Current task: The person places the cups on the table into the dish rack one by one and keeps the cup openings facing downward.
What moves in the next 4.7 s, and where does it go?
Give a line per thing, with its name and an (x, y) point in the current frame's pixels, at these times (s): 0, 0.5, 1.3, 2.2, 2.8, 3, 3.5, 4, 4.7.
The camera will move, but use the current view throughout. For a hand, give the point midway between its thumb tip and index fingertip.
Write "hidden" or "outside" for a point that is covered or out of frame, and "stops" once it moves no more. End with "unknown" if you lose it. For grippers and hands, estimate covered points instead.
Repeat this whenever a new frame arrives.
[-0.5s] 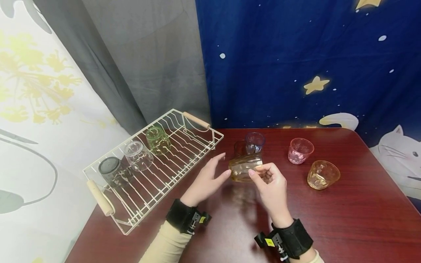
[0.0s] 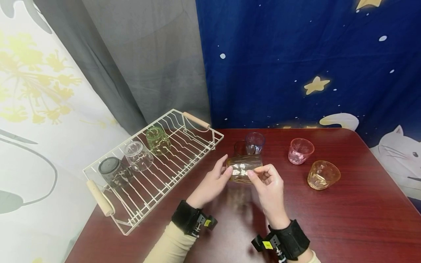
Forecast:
olive-yellow glass cup: (244, 169) (241, 168) (239, 167) (234, 160) (232, 156) (229, 152) (215, 143) (204, 134) (191, 132)
left hand: (234, 161) (235, 161) (233, 159) (231, 151) (230, 147) (228, 144) (215, 133) (207, 125) (194, 122)
right hand: (255, 172) (253, 174) (250, 174) (245, 173) (242, 170) (239, 172) (238, 168) (240, 153) (239, 155)

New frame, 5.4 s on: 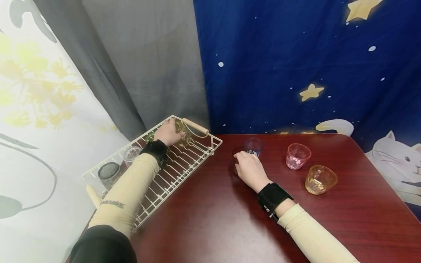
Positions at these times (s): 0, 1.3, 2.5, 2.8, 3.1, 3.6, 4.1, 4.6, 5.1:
olive-yellow glass cup: (182, 132) (176, 130) (173, 132) stops
brown glass cup: (237, 158) (239, 158) (239, 159) (238, 161) (237, 163) (239, 165) (239, 167) (239, 165) (236, 165)
left hand: (182, 126) (178, 126) (205, 133) (214, 137) (217, 138) (226, 140) (231, 148) (231, 153) (230, 155)
right hand: (239, 161) (240, 163) (245, 160) (245, 162) (245, 163) (247, 164) (251, 165) (254, 166) (252, 169)

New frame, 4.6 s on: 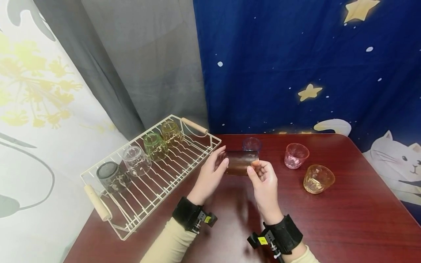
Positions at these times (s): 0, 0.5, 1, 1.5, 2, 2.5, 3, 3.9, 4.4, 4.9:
brown glass cup: (239, 162) (236, 164) (233, 164) (229, 163) (225, 159) (209, 151) (188, 146) (153, 160) (140, 171) (134, 185)
left hand: (230, 153) (229, 155) (227, 156) (226, 154) (223, 150) (208, 144) (190, 140) (157, 157) (142, 168) (137, 182)
right hand: (253, 165) (251, 168) (249, 171) (246, 173) (244, 174) (263, 164) (295, 162) (312, 173) stops

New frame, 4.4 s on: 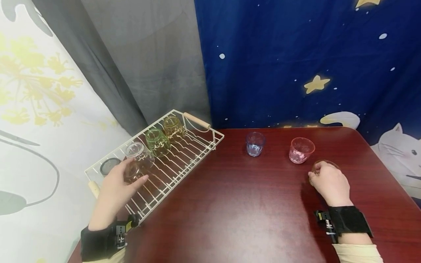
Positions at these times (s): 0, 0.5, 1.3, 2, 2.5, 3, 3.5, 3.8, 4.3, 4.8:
brown glass cup: (139, 172) (135, 185) (136, 193) (136, 194) (130, 198) stops
amber glass cup: (322, 173) (322, 173) (322, 173) (321, 172) (315, 169) (294, 164) (274, 165) (263, 167) (244, 172) (239, 173)
left hand: (144, 166) (140, 179) (142, 187) (140, 181) (144, 172) (178, 164) (214, 166) (223, 165) (234, 166) (237, 165)
right hand: (316, 172) (317, 172) (317, 171) (318, 172) (314, 165) (297, 161) (281, 164) (272, 167) (255, 173) (251, 175)

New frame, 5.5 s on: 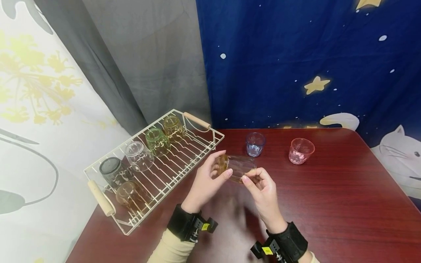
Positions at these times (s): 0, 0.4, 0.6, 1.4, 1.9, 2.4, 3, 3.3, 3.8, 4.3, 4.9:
amber glass cup: (237, 168) (234, 165) (233, 162) (199, 151) (179, 151) (170, 158) (163, 165) (162, 168) stops
pink glass cup: (301, 151) (301, 151) (301, 151) (301, 151) (301, 151) (301, 151) (301, 151) (301, 151) (301, 151) (297, 148) (296, 143)
left hand: (232, 161) (232, 157) (231, 155) (198, 144) (181, 146) (172, 152) (167, 161) (167, 165) (166, 165) (165, 165) (170, 162)
right hand: (248, 177) (245, 177) (244, 176) (264, 154) (283, 140) (291, 142) (297, 148) (298, 150) (297, 151) (297, 152) (297, 142)

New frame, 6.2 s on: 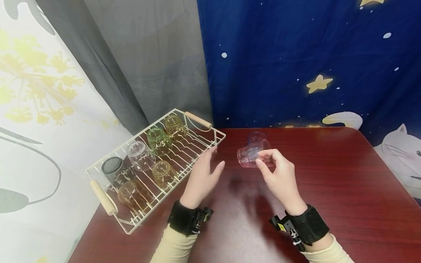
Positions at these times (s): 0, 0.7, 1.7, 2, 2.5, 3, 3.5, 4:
pink glass cup: (252, 155) (245, 161) (241, 163) (238, 162) (235, 159) (225, 151) (204, 145) (189, 144)
left hand: (223, 154) (238, 156) (236, 155) (235, 153) (236, 151) (226, 144) (206, 139) (194, 139)
right hand: (263, 157) (257, 167) (253, 171) (252, 172) (248, 173) (248, 169) (257, 148) (257, 141)

